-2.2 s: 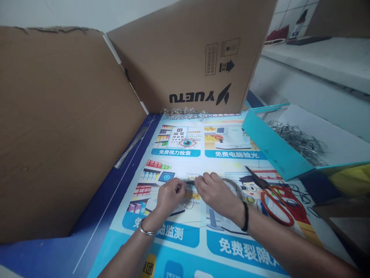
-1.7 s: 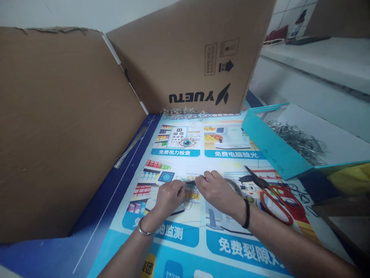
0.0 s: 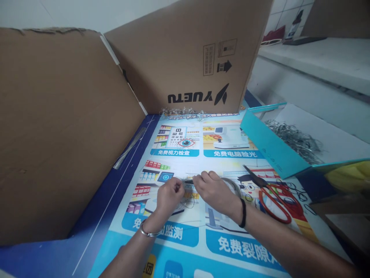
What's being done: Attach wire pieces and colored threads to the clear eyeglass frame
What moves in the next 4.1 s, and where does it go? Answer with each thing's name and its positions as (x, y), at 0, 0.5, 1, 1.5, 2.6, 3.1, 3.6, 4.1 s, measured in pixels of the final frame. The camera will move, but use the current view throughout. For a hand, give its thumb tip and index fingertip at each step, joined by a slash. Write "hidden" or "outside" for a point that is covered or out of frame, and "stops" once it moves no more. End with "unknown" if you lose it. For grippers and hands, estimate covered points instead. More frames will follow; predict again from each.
yellow-handled pliers: (197, 183) (204, 178) (218, 165) (222, 166) stops
clear eyeglass frame with wires: (187, 193) (183, 188) (178, 191) (177, 192) (175, 194) (177, 195) (178, 194) (180, 194)
left hand: (179, 186)/(181, 187) (174, 185)/(176, 186) (170, 184)/(172, 182) (168, 184)/(170, 184) (166, 185)/(168, 184) (166, 185)/(168, 184) (169, 186)/(173, 184) (169, 186)/(173, 183)
right hand: (200, 184)/(198, 185) (208, 180)/(206, 179) (217, 166)/(217, 165) (201, 178)/(203, 181) (187, 203)/(182, 205) (186, 195)/(185, 187) (181, 201)/(182, 192) (188, 194)/(185, 190)

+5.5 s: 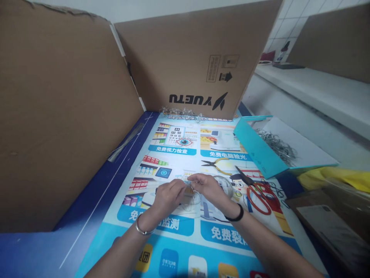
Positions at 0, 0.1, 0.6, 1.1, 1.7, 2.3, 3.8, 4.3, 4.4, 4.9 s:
yellow-handled pliers: (218, 165) (218, 165) (218, 165) (218, 165) (218, 165) (217, 164) (196, 184) (197, 183) stops
clear eyeglass frame with wires: (188, 193) (189, 193) (189, 195) (188, 195) (181, 184) (179, 183) (183, 190) stops
right hand: (192, 183)/(188, 181) (193, 183)/(188, 181) (192, 185)/(187, 180) (192, 186)/(184, 181) (224, 171)/(219, 158) (223, 167)/(218, 163) (198, 187)/(196, 182) (199, 187)/(195, 180) (199, 187)/(195, 181) (200, 183)/(195, 178)

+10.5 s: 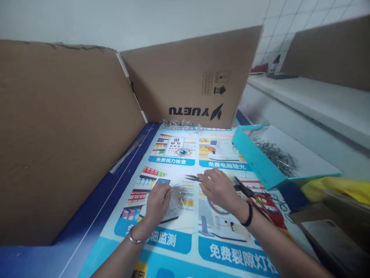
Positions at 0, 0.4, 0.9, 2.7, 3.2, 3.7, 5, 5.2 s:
yellow-handled pliers: (201, 179) (220, 170) (219, 169) (222, 171) stops
clear eyeglass frame with wires: (177, 197) (174, 189) (168, 157) hidden hidden hidden hidden hidden
yellow plastic bag: (335, 189) (335, 189) (335, 189) outside outside outside (213, 143) (214, 141)
left hand: (170, 190)/(173, 191) (166, 179)/(168, 180) (164, 157)/(165, 158) unknown
right hand: (203, 183)/(199, 176) (222, 172)/(219, 168) (221, 173)/(219, 169) outside unknown

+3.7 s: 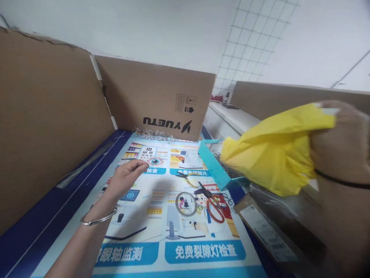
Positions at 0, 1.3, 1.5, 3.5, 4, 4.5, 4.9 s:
yellow plastic bag: (275, 151) (182, 153) (183, 151) (191, 148) (191, 150) (194, 153) (194, 153)
orange-yellow thread bundle: hidden hidden hidden hidden (185, 144) (196, 148) (197, 148)
left hand: (147, 165)/(147, 168) (175, 178)/(178, 176) (187, 160)/(188, 163) unknown
right hand: (305, 116)/(302, 108) (195, 155)/(196, 159) (198, 149)/(198, 154) (199, 155)/(195, 151) (200, 154)/(195, 150) unknown

